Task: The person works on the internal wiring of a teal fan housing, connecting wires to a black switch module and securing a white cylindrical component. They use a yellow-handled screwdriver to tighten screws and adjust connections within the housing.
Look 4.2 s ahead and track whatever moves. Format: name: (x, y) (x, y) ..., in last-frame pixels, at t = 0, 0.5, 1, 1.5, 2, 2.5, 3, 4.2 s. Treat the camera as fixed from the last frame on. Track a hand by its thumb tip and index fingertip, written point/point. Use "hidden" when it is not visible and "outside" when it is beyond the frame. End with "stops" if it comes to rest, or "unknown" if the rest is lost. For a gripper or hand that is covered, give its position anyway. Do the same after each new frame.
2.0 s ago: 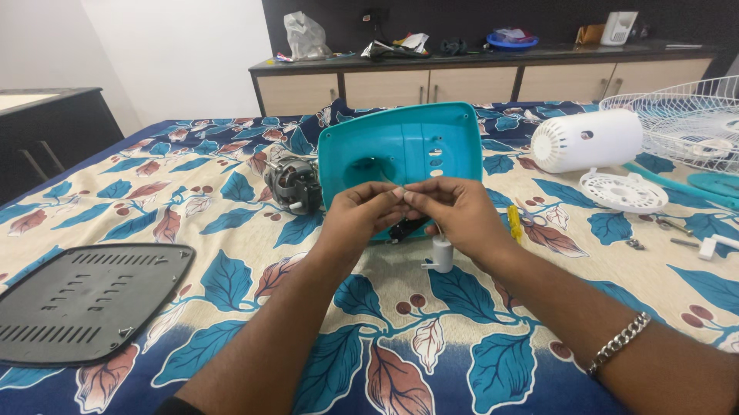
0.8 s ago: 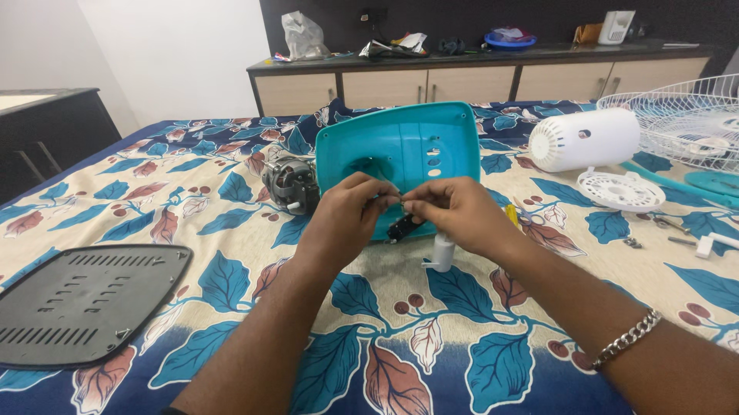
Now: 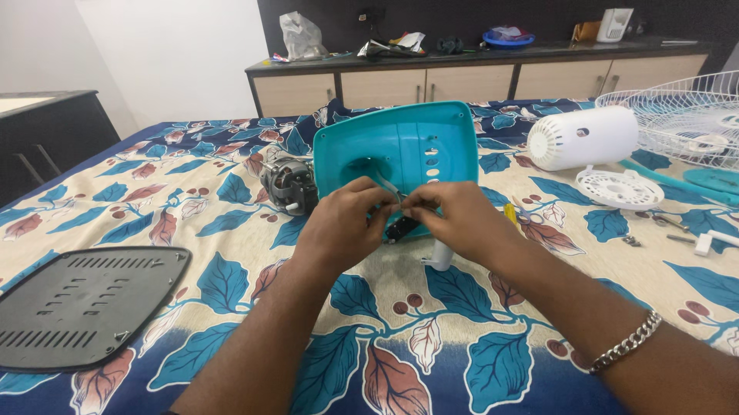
white cylindrical capacitor: (441, 255) (448, 253) (449, 252) (448, 246) (442, 247) (445, 246) (447, 245) (447, 239)
left hand: (392, 209)/(392, 205) (396, 215)/(397, 222) (394, 212)/(399, 218) (402, 197)/(407, 200) (397, 192)/(400, 196) (399, 201)/(391, 199) (394, 199)/(396, 181) (398, 201)/(398, 185)
right hand: (414, 212)/(405, 206) (414, 220)/(405, 220) (416, 218)/(410, 216) (419, 199)/(414, 198) (412, 191)/(410, 192) (412, 199)/(410, 192) (414, 193)/(410, 194) (416, 194)/(410, 193)

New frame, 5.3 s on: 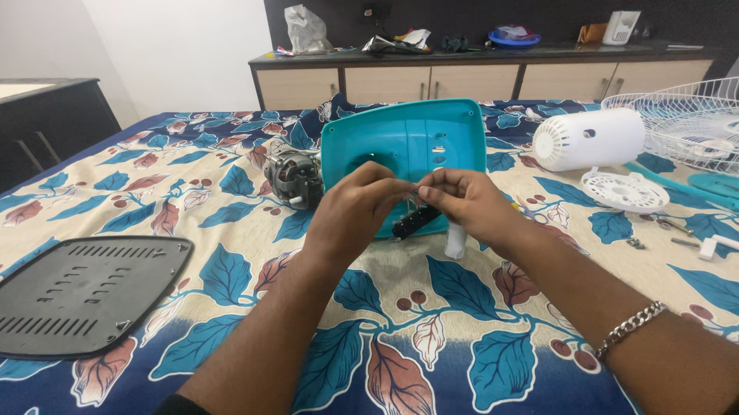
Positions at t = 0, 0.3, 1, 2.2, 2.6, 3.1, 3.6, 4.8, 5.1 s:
black switch module: (415, 221) (415, 221) (415, 221) (430, 197) (441, 178) (446, 169) stops
white cylindrical capacitor: (456, 241) (454, 241) (443, 239) (425, 239) stops
bundle of thin wires: (415, 194) (413, 193) (414, 196) (407, 192) (429, 199) stops
left hand: (405, 196)/(410, 187) (404, 197)/(404, 193) (391, 187)/(388, 194) (381, 183)/(384, 187) (395, 170)/(384, 146) (432, 179)/(422, 129) (440, 176)/(416, 139) (435, 183)/(425, 145) (434, 182)/(430, 148)
right hand: (424, 192)/(417, 196) (420, 195)/(415, 195) (430, 205)/(438, 191) (441, 184)/(437, 180) (452, 158)/(447, 151) (455, 147)/(450, 140) (457, 159)/(456, 138) (452, 183)/(455, 172) (459, 177)/(454, 165)

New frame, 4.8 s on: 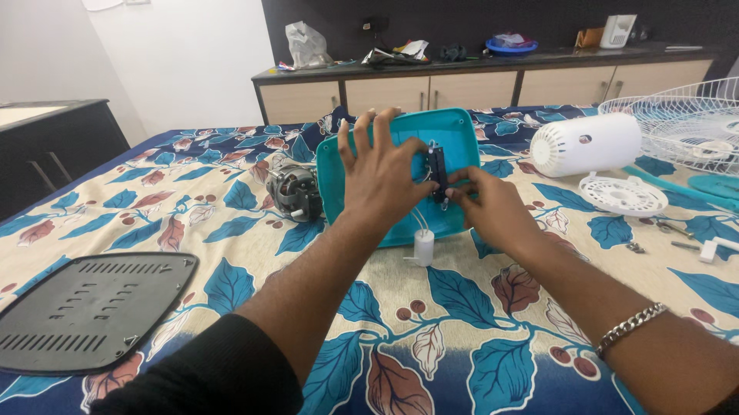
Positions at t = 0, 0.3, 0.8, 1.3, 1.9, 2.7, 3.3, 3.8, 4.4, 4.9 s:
white cylindrical capacitor: (424, 247) (424, 247) (424, 247) (424, 247) (424, 247) (405, 221) (377, 188) (390, 183) (381, 181) (378, 183)
bundle of thin wires: (419, 216) (419, 216) (419, 216) (419, 216) (419, 216) (417, 189) (395, 202) (409, 198) (411, 197) hidden
left hand: (432, 194)/(420, 157) (431, 193)/(425, 160) (434, 187)/(428, 156) (435, 190)/(424, 153) (405, 177)/(379, 153) (405, 244)/(393, 214) (381, 176)/(366, 156) (398, 168)/(383, 158) (396, 186)/(371, 166) (387, 176)/(370, 167)
right hand: (449, 193)/(452, 183) (455, 188)/(451, 176) (451, 191)/(452, 178) (452, 182)/(486, 160) (437, 190)/(455, 176) (439, 191)/(432, 167) (406, 234)/(407, 217) (403, 222)/(408, 199) (489, 202)/(494, 198) (392, 217)/(403, 188)

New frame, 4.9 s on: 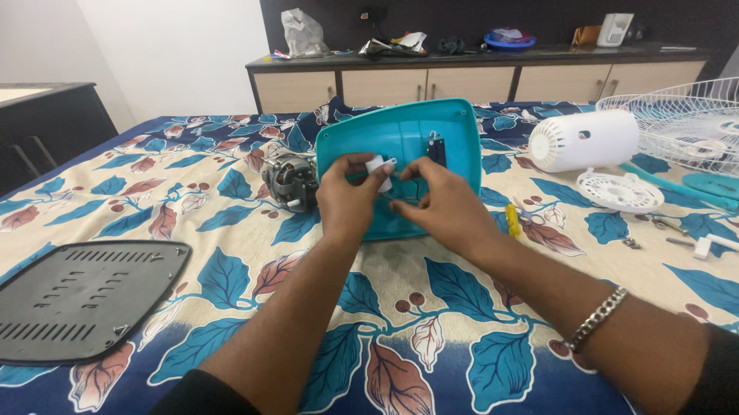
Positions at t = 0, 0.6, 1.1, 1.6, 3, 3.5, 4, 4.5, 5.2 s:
white cylindrical capacitor: (379, 173) (387, 170) (389, 174) (388, 177) (399, 166) (395, 164) (379, 164) (383, 173) (387, 171)
small metal screw: (120, 330) hidden hidden (106, 321) hidden hidden (406, 178) hidden hidden
left hand: (388, 166)/(371, 156) (273, 201)/(267, 193) (126, 321)/(135, 308) (104, 327)/(115, 312) (400, 159)/(391, 154) (407, 178)/(394, 168) (396, 186)/(385, 179) (398, 183)/(361, 138) (394, 173)/(384, 147)
right hand: (392, 207)/(404, 178) (384, 193)/(403, 175) (385, 195)/(408, 179) (385, 199)/(407, 182) (402, 191)/(402, 179) (404, 190)/(400, 173) (418, 176)/(398, 180) (440, 156)/(434, 162) (461, 176)/(460, 173)

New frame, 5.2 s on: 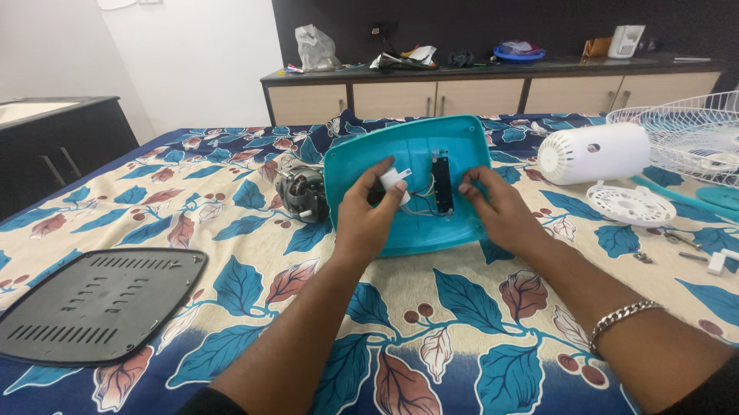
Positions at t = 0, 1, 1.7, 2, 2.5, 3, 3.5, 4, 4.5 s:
left hand: (400, 187)/(391, 162) (402, 184)/(390, 168) (397, 188)/(378, 178) (398, 188)/(379, 178) (398, 189)/(379, 179) (397, 190)/(379, 178) (399, 189)/(380, 177) (396, 192)/(380, 172) (400, 189)/(380, 168)
right hand: (466, 190)/(466, 186) (418, 178)/(415, 175) (421, 185)/(417, 176) (419, 188)/(416, 179) (410, 184)/(409, 178) (405, 182)/(405, 176) (405, 181)/(404, 170) (403, 179)/(402, 167) (408, 175)/(404, 170)

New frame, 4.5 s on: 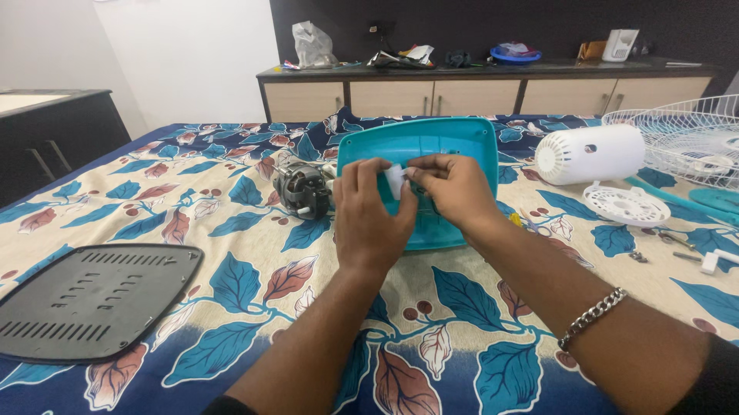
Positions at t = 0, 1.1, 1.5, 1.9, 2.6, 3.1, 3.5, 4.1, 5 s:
yellow-handled screwdriver: (516, 220) (516, 220) (516, 220) (516, 220) (516, 220) (548, 234) (568, 109) (440, 172) (433, 179)
left hand: (404, 186)/(384, 163) (405, 183)/(405, 168) (406, 182)/(404, 171) stops
right hand: (411, 172)/(407, 166) (413, 174)/(426, 171) (421, 160)/(424, 144) (374, 209)/(390, 153) (517, 175)/(522, 191) (525, 207)/(530, 203) (562, 115)/(557, 109) (435, 197)/(454, 176) (416, 207)/(402, 182)

